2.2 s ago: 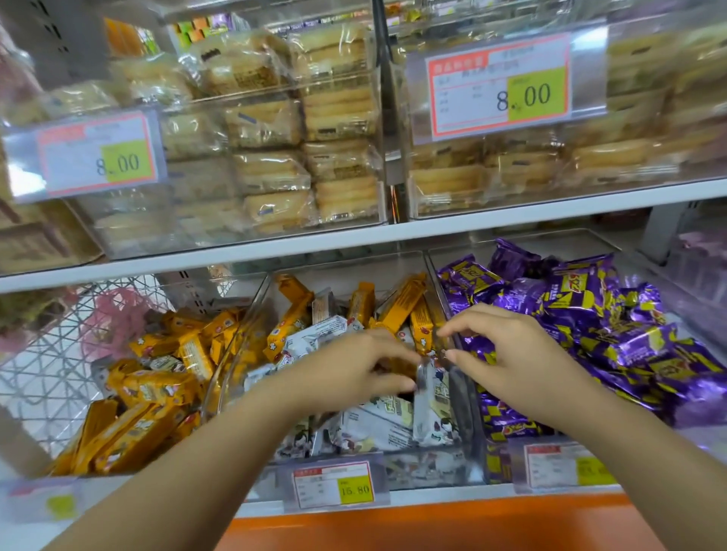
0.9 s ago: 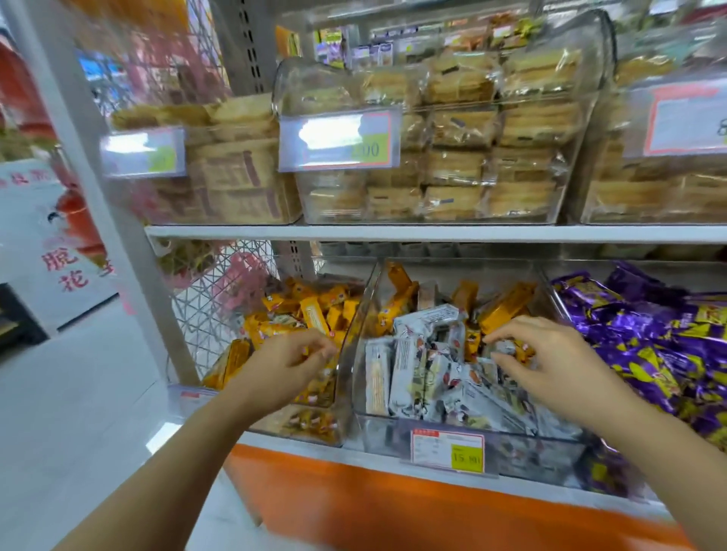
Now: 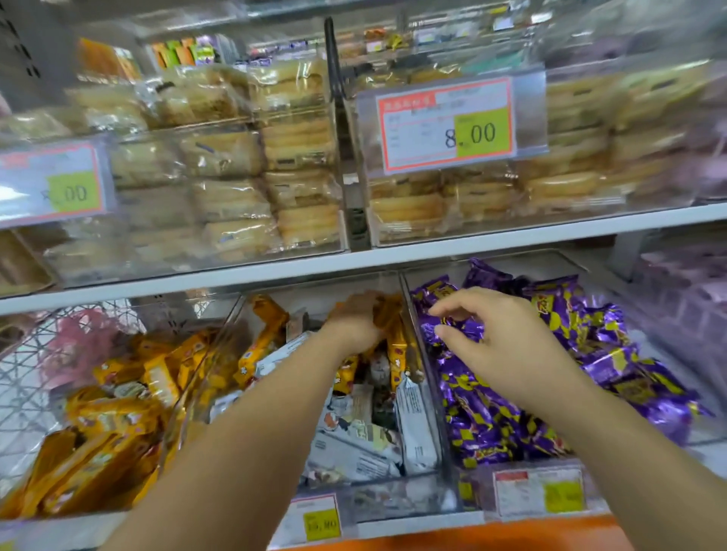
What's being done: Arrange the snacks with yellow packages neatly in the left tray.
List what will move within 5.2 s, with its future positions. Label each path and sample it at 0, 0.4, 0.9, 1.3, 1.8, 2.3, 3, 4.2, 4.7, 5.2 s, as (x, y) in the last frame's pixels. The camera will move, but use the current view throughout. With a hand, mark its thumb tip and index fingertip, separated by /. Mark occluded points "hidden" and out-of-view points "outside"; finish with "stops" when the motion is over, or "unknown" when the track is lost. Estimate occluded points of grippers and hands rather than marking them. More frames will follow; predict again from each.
yellow snack bar: (387, 311) (389, 320) (421, 304) (439, 330) (432, 331) (432, 330) (428, 329) (248, 368) (152, 410) (139, 460)
yellow snack bar: (396, 352) (396, 352) (396, 352) (396, 352) (398, 349) (403, 348) (398, 329) (165, 376) (109, 460) (100, 468)
left hand: (397, 321)/(388, 297) (407, 310)/(389, 285) (401, 302)/(396, 281) (390, 399)/(399, 330) (397, 353)/(400, 320) (399, 370)/(400, 310) (404, 354)/(411, 318) (212, 397)/(178, 341) (89, 506)/(121, 439) (2, 436)/(20, 409)
right hand: (437, 323)/(423, 310) (426, 326)/(413, 308) (414, 321)/(411, 291) (437, 341)/(445, 297) (430, 342)/(435, 296) (429, 338)/(433, 298) (421, 331)/(426, 293) (238, 373)/(242, 348) (106, 390)/(118, 391) (31, 406)/(35, 389)

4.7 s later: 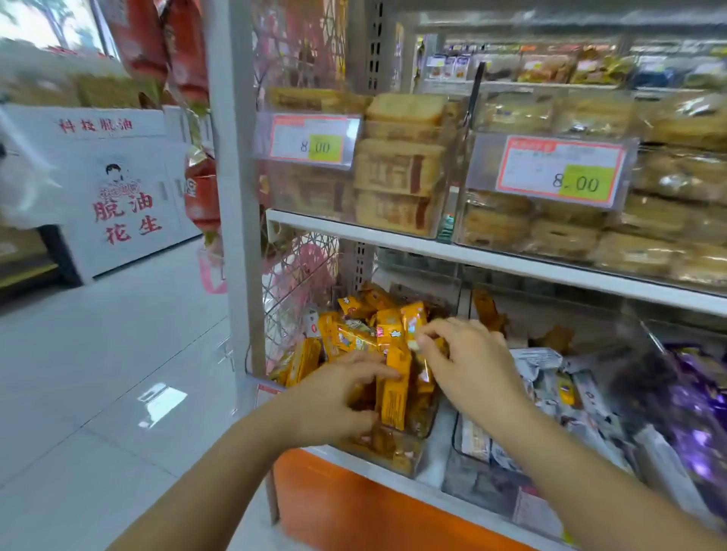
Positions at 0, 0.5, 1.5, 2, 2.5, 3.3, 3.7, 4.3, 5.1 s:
yellow snack bar: (425, 358) (399, 395) stops
yellow snack bar: (394, 384) (368, 381) stops
white snack bar: hidden hidden (313, 316) (411, 321) (504, 344) hidden hidden hidden hidden
white snack bar: hidden hidden hidden (352, 329) (358, 321) (633, 388) hidden hidden hidden
yellow snack bar: (557, 340) (557, 340) (557, 340) (557, 340) (557, 340) (557, 340) (557, 340) (557, 340) (574, 326)
left hand: (383, 414)/(409, 372) (304, 328)/(317, 313) (291, 337)/(304, 296) (332, 308)/(333, 289) (366, 324)/(337, 299) (643, 403)/(642, 374) (589, 346)/(586, 338) (591, 357)/(578, 348) (585, 331)/(578, 310)
right hand: (418, 329)/(410, 332) (338, 315)/(334, 302) (305, 320)/(301, 289) (416, 342)/(406, 315) (507, 370)/(497, 329) (679, 409)/(683, 385) (687, 403)/(675, 381) (671, 404)/(663, 387) (669, 401)/(663, 385)

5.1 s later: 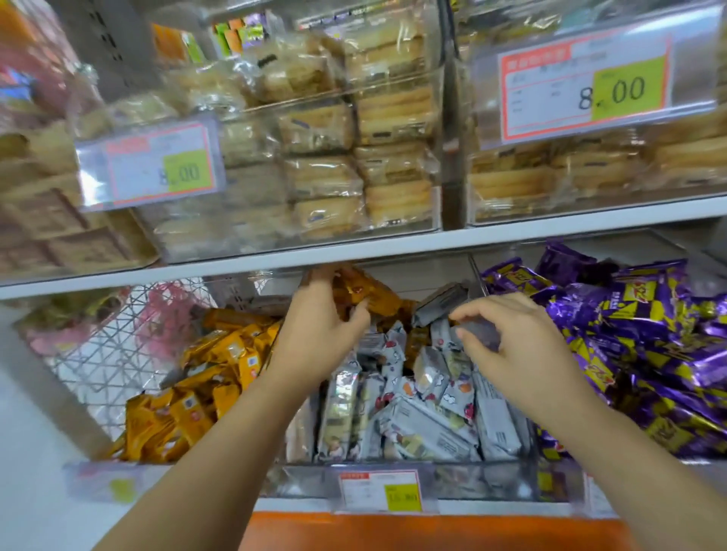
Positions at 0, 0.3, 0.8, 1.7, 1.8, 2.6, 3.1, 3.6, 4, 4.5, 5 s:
yellow snack bar: (369, 292) (232, 340) (151, 381) hidden hidden hidden hidden hidden hidden hidden hidden
white snack bars: hidden hidden hidden (126, 372) (132, 373) (174, 370) (121, 357) (294, 355) (456, 357) (448, 372) (448, 372)
yellow snack bar: (318, 325) (318, 325) (318, 325) (318, 325) (318, 325) (318, 325) (318, 325) (318, 325) (318, 325) (318, 325) (333, 320)
left hand: (369, 296)/(355, 278) (225, 355)/(214, 330) (130, 411)/(123, 384) (110, 392)/(150, 379) (122, 396)/(150, 379) (123, 398)/(148, 379) (98, 395)/(110, 360) (234, 376)/(249, 345) (296, 363)/(312, 340) (269, 359)/(285, 341) (267, 354)/(283, 338)
right hand: (460, 336)/(450, 323) (335, 354)/(325, 345) (175, 352)/(168, 348) (198, 334)/(191, 325) (189, 357)/(171, 350) (202, 368)/(171, 362) (153, 374)/(113, 337) (314, 392)/(256, 334) (462, 388)/(421, 332) (333, 323)/(314, 308) (337, 326)/(320, 294)

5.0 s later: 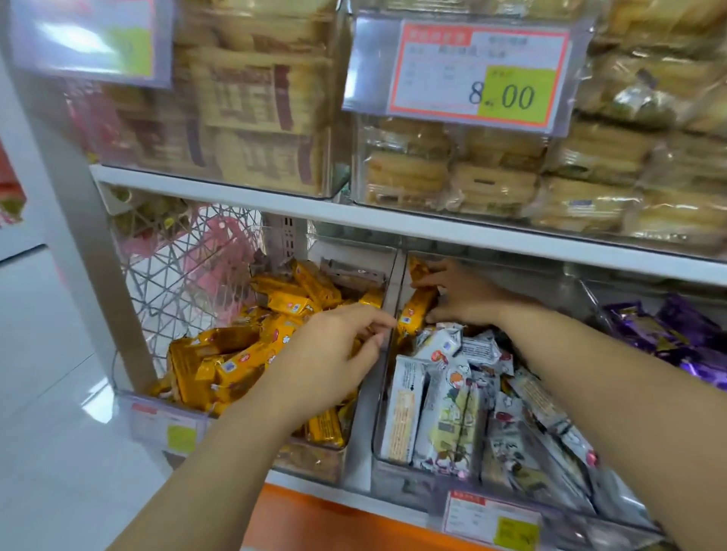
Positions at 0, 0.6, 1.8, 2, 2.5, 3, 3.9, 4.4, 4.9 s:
yellow snack bar: (416, 310) (414, 322) (384, 314) (286, 310) (237, 314) (250, 314) stops
yellow snack bar: (418, 270) (416, 280) (435, 282) (341, 270) (271, 306) hidden hidden hidden hidden
yellow snack bars: hidden hidden hidden hidden hidden (408, 351) (409, 346) (413, 348) (439, 296)
left hand: (383, 333)/(402, 321) (385, 328)/(405, 320) (372, 330)/(393, 285) (274, 328)/(288, 278) (207, 317)/(215, 275) (338, 319)/(356, 295) (375, 336)/(392, 326) (374, 336)/(392, 327) (371, 328)/(387, 319)
right hand: (422, 318)/(407, 278) (420, 324)/(416, 295) (397, 328)/(410, 298) (335, 317)/(315, 291) (270, 305)/(249, 296) (399, 372)/(387, 337) (408, 346)/(403, 315) (399, 357)/(406, 334) (425, 291)/(431, 254)

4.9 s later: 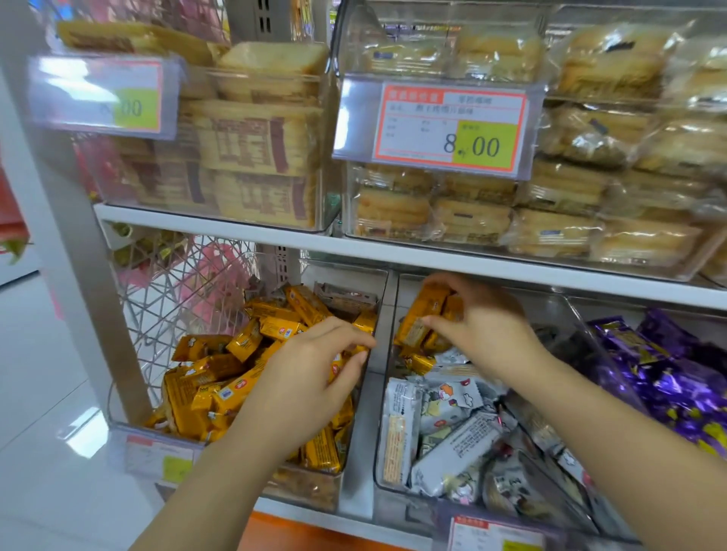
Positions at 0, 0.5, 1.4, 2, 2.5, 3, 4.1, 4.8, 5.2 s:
yellow snack bars: (429, 317) (355, 317) (284, 336) (288, 330) stops
white snack bar: hidden hidden hidden (456, 350) (435, 348) (521, 388) (477, 363) hidden hidden
white snack bar: hidden hidden hidden (431, 332) (431, 332) (431, 332) (430, 341) (422, 378) (422, 382)
left hand: (365, 351)/(380, 342) (332, 348)/(337, 297) (248, 346)/(272, 307) (404, 357)/(416, 347) (378, 345)/(395, 330) (393, 350)/(409, 336) (380, 337)/(398, 323) (382, 345)/(400, 331) (389, 356)/(409, 343)
right hand: (416, 313)/(420, 277) (361, 330)/(343, 295) (308, 365)/(292, 330) (450, 405)/(442, 397) (447, 340)/(426, 328) (516, 382)/(525, 365) (445, 332)/(422, 318) (427, 366)/(406, 354) (426, 391)/(413, 353)

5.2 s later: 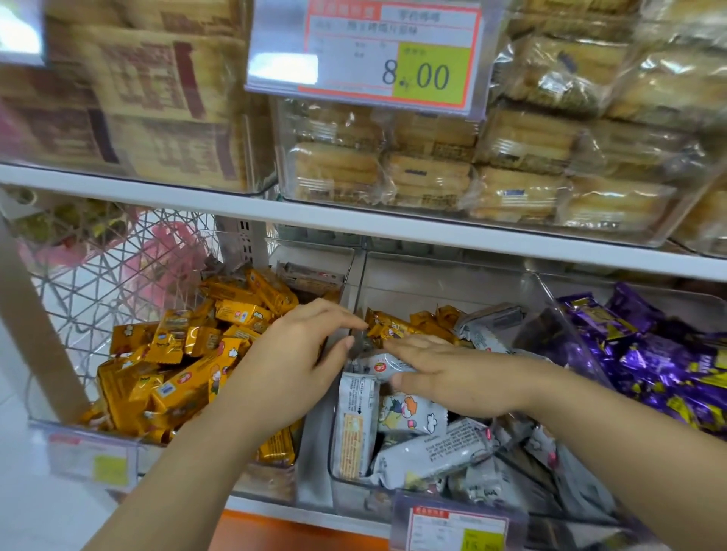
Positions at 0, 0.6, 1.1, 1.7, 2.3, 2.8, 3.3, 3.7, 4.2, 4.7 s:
white snack bar: (381, 365) (405, 344) (405, 344) hidden hidden hidden hidden hidden hidden hidden
yellow snack bars: (392, 328) (381, 318) (381, 330) (239, 315) (229, 314) hidden hidden hidden hidden hidden
left hand: (349, 338)/(371, 323) (349, 324)/(370, 313) (346, 329)/(368, 316) (306, 336)/(288, 247) (268, 324)/(278, 290) (469, 305)/(469, 289) (449, 327)/(440, 320) (471, 342)/(469, 318) (470, 360)/(472, 321) (444, 334)/(469, 311)
right hand: (388, 373)/(378, 335) (383, 336)/(383, 308) (385, 351)/(380, 318) (303, 330)/(267, 267) (388, 313)/(375, 289) (550, 339)/(525, 318) (550, 342)/(524, 316) (543, 343)/(520, 316) stops

